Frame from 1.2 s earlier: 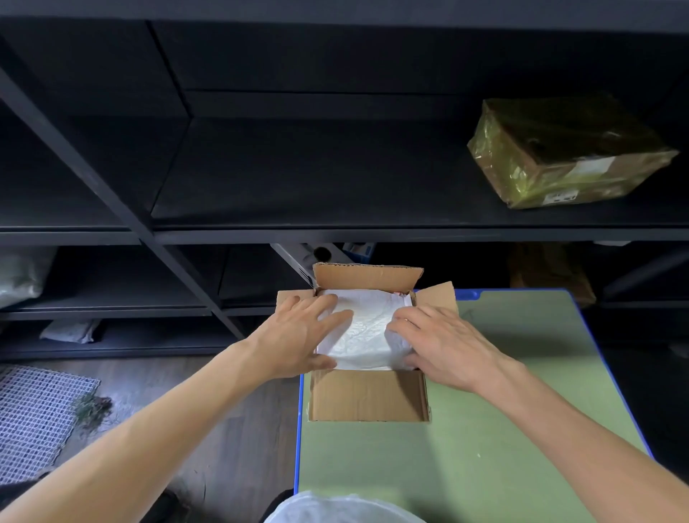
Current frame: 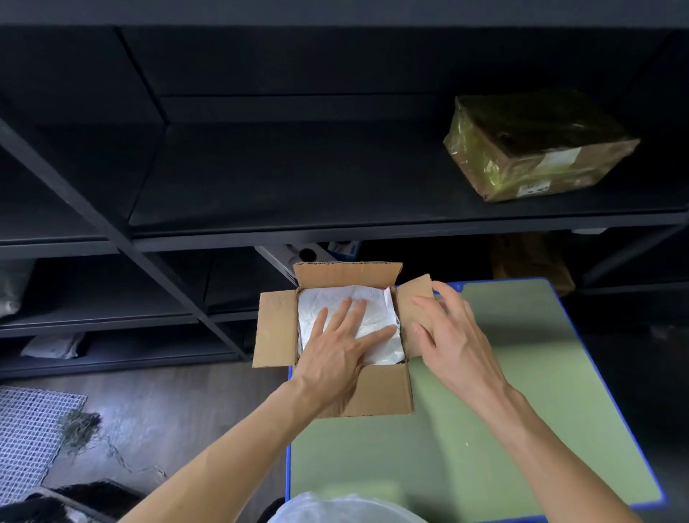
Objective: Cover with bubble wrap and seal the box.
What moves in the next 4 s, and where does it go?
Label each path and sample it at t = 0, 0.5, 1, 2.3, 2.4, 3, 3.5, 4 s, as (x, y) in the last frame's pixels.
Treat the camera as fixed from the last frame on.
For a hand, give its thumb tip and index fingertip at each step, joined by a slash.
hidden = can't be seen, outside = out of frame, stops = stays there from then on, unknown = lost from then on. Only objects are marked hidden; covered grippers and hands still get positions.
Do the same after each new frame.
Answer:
left hand: (358, 341)/(390, 319) (376, 346)/(390, 339) (330, 329)/(332, 320) (368, 339)/(358, 323) (369, 338)/(360, 321) (368, 432)/(350, 371) (355, 345)/(340, 318) (337, 326)/(338, 297)
right hand: (422, 327)/(417, 311) (398, 334)/(393, 300) (381, 360)/(367, 333) (388, 293)/(375, 262) (381, 292)/(373, 258) (377, 339)/(368, 318) (369, 310)/(367, 320) (376, 335)/(373, 301)

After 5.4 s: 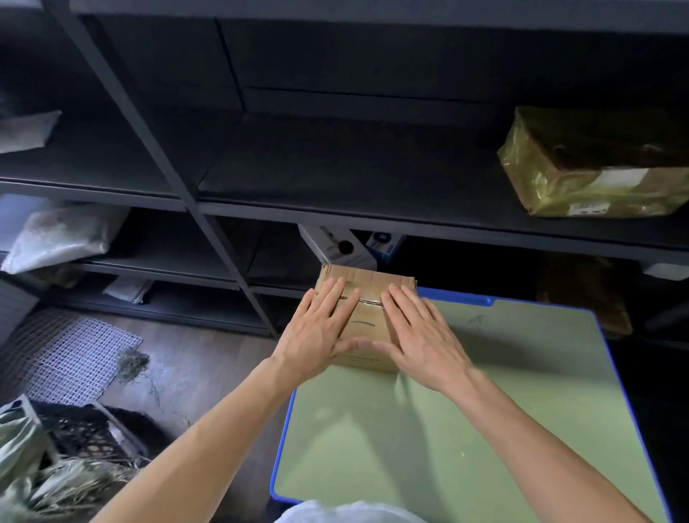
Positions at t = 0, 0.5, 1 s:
left hand: (367, 338)/(354, 288) (360, 302)/(358, 264) (355, 288)/(356, 251)
right hand: (372, 338)/(387, 289) (378, 306)/(387, 271) (383, 294)/(393, 259)

